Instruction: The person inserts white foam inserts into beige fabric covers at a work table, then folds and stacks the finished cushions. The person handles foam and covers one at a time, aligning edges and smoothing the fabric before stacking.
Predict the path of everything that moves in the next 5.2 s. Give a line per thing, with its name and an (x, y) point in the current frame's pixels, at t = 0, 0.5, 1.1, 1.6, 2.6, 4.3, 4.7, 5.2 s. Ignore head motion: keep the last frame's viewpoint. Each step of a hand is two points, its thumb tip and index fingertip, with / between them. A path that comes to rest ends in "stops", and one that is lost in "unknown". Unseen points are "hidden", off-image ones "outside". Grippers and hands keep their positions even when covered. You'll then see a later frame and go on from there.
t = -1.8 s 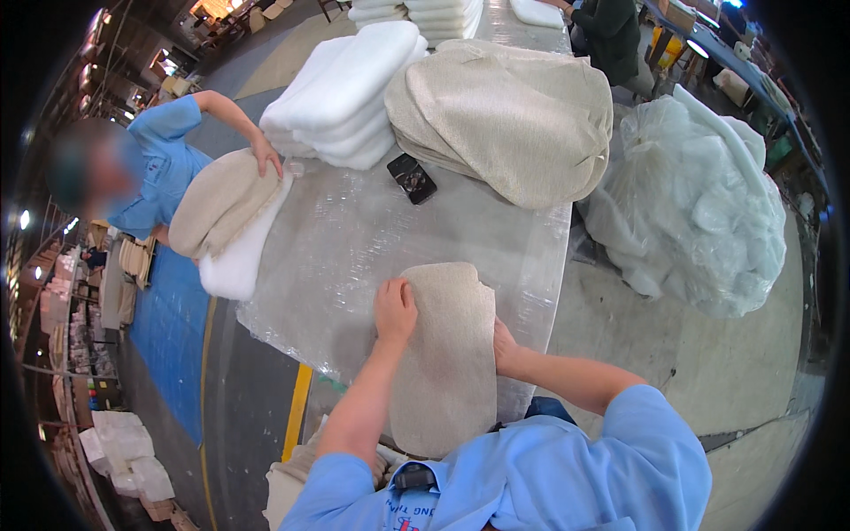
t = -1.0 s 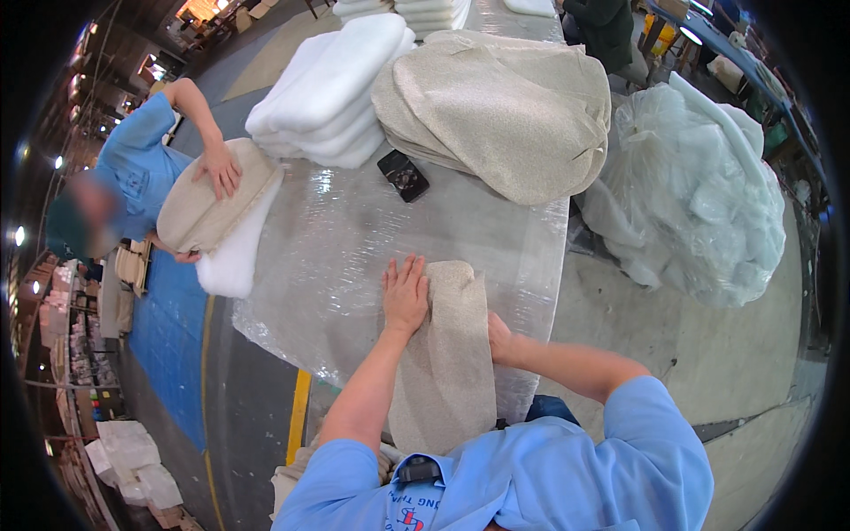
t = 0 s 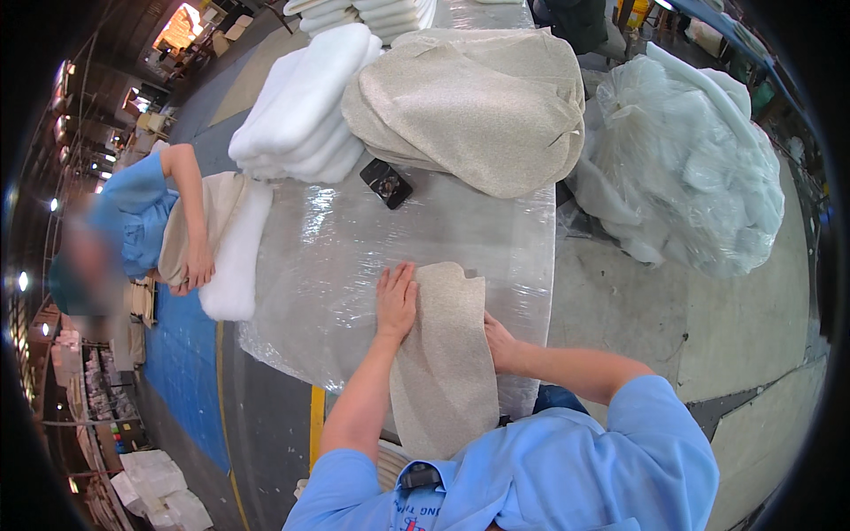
left hand: (416, 280)/(413, 260) (416, 278)/(414, 258) (423, 259)/(427, 257) (432, 263)/(433, 248) (441, 336)/(426, 306) (414, 306)/(403, 281) (422, 286)/(411, 264) (417, 270)/(419, 257)
right hand: (462, 357)/(445, 330) (446, 341)/(432, 315) (449, 305)/(425, 308) (452, 349)/(443, 322) (465, 353)/(445, 326) (456, 329)/(437, 343) (468, 333)/(447, 349) (454, 299)/(429, 312)

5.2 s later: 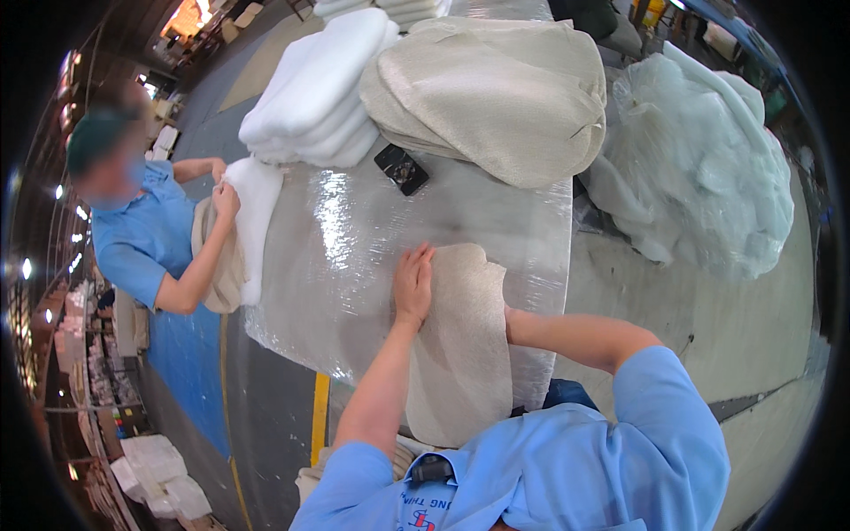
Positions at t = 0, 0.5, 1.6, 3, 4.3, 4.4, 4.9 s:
left hand: (429, 262)/(430, 248) (436, 268)/(434, 248) (487, 324)/(464, 291) (432, 301)/(421, 272) (440, 328)/(432, 300) (448, 290)/(437, 259) (479, 338)/(473, 302)
right hand: (465, 291)/(439, 305) (497, 284)/(471, 271) (489, 335)/(476, 303) (474, 361)/(462, 340) (484, 375)/(463, 346) (485, 377)/(462, 350) (486, 377)/(469, 349)

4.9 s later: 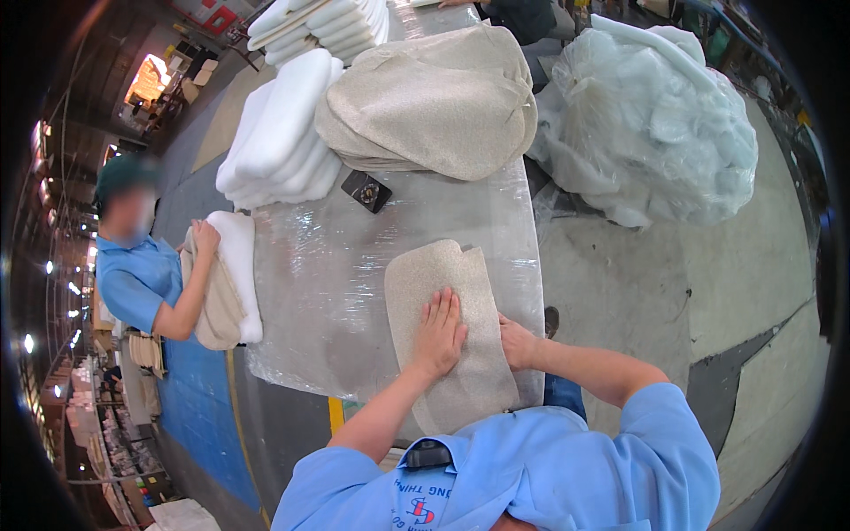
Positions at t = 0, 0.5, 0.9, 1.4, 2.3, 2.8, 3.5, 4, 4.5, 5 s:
beige fabric-covered cushion: (449, 337) (445, 340) (428, 344) (428, 351) (443, 345) (441, 342) (427, 405) (451, 371) (488, 523) outside
left hand: (465, 325)/(453, 293) (442, 330)/(419, 303) (491, 381)/(469, 349) (459, 430)/(443, 411) (477, 372)/(454, 346) (481, 405)/(478, 378) (443, 407)/(407, 409) (435, 400)/(435, 403) (484, 523)/(465, 525) outside
right hand: (482, 362)/(460, 339) (513, 337)/(497, 322) (410, 293)/(397, 266) (415, 307)/(402, 270) (448, 307)/(449, 266) (467, 303)/(482, 256) (476, 382)/(448, 367) (446, 247)/(446, 237) (498, 375)/(458, 344) (514, 506)/(495, 488)

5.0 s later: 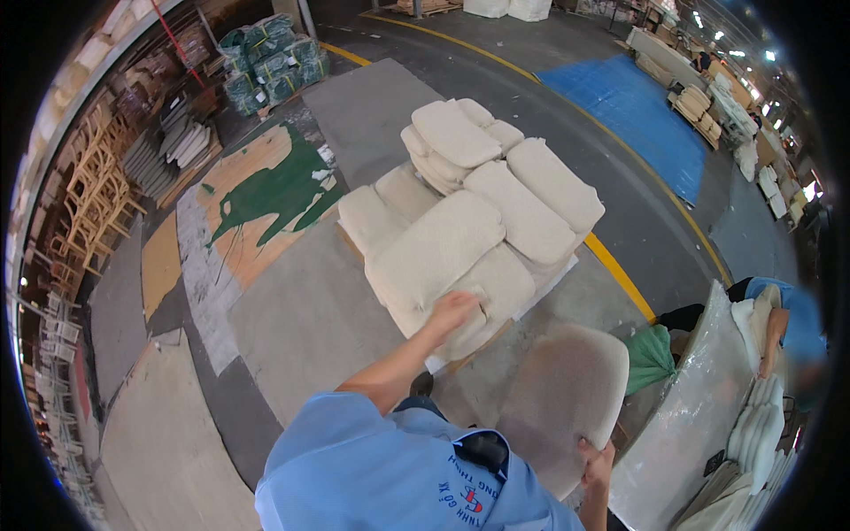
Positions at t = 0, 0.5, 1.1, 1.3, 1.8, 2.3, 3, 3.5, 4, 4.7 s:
beige fabric-covered cushion: (564, 405) (547, 448) (498, 327) (464, 292) (455, 275) stops
beige fabric-covered cushion: (436, 250) (434, 247) (424, 250) (420, 245) (422, 227) stops
left hand: (478, 299)/(472, 297) (398, 268)/(386, 276) (385, 267)/(374, 263) (383, 268)/(372, 264) (401, 276)/(402, 278) (653, 455)/(665, 454) unknown
right hand: (582, 438)/(590, 423) (570, 469)/(561, 465) (524, 353)/(512, 349) (487, 319)/(494, 325) (483, 341)/(490, 337) (467, 524)/(460, 524) outside (702, 500)/(697, 496) (760, 438)/(752, 432) (772, 433)/(765, 435)

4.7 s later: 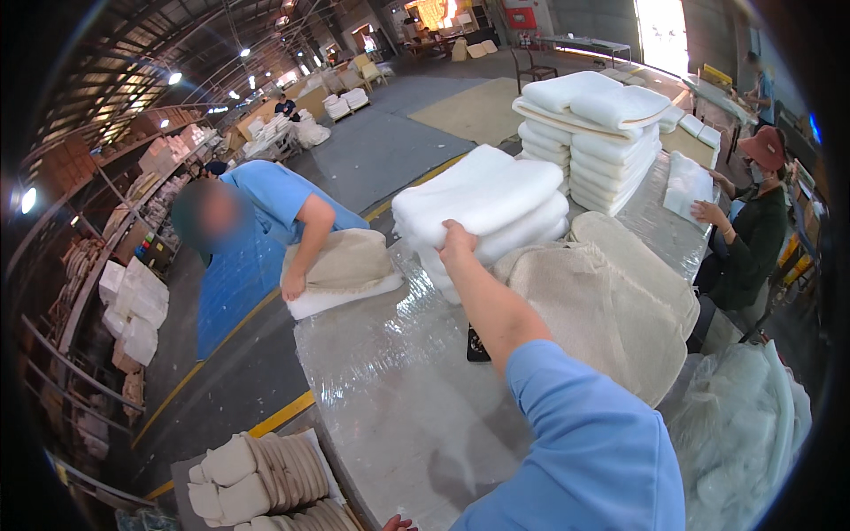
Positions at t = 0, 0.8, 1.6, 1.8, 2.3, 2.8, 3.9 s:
white foam insert: (485, 199) (406, 461) (409, 485) (415, 482) (408, 483) (408, 483) (415, 482)
left hand: (401, 526)/(395, 515) (391, 488)/(396, 475) (421, 504)/(419, 484) (417, 500)/(410, 476) (408, 526)/(420, 516) (315, 463)/(316, 463) (314, 430)/(316, 420)
right hand: (444, 216)/(457, 219) (455, 481)/(444, 470) (453, 443)/(455, 441) (497, 429)/(495, 428) outside/(399, 520) (438, 507)/(436, 482) (447, 500)/(451, 484)

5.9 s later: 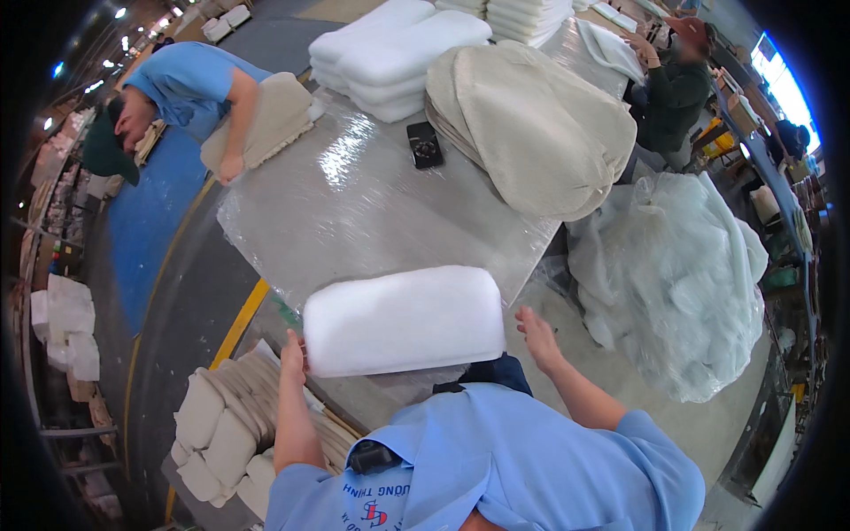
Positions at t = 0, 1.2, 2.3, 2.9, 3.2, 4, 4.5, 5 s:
white foam insert: (404, 321) (413, 335) (429, 328) (429, 325) (425, 325) (431, 332) (432, 348) (430, 361)
beige fabric cover: (541, 127) (541, 127) (533, 125) (528, 124) (522, 119) (520, 113) (431, 259) (424, 282)
left hand: (291, 322)/(310, 333) (287, 342)/(303, 337) (403, 355)/(392, 328) (404, 353)/(394, 325) (402, 357)/(390, 325) (398, 367)/(398, 338) (387, 362)/(383, 329) (381, 299)/(387, 288)
right hand: (518, 309)/(513, 310) (529, 248)/(497, 265) (574, 131)/(578, 127) (576, 129)/(577, 126) (565, 114)/(566, 112) (479, 117)/(476, 113) (404, 307)/(401, 306) (399, 337)/(381, 326)

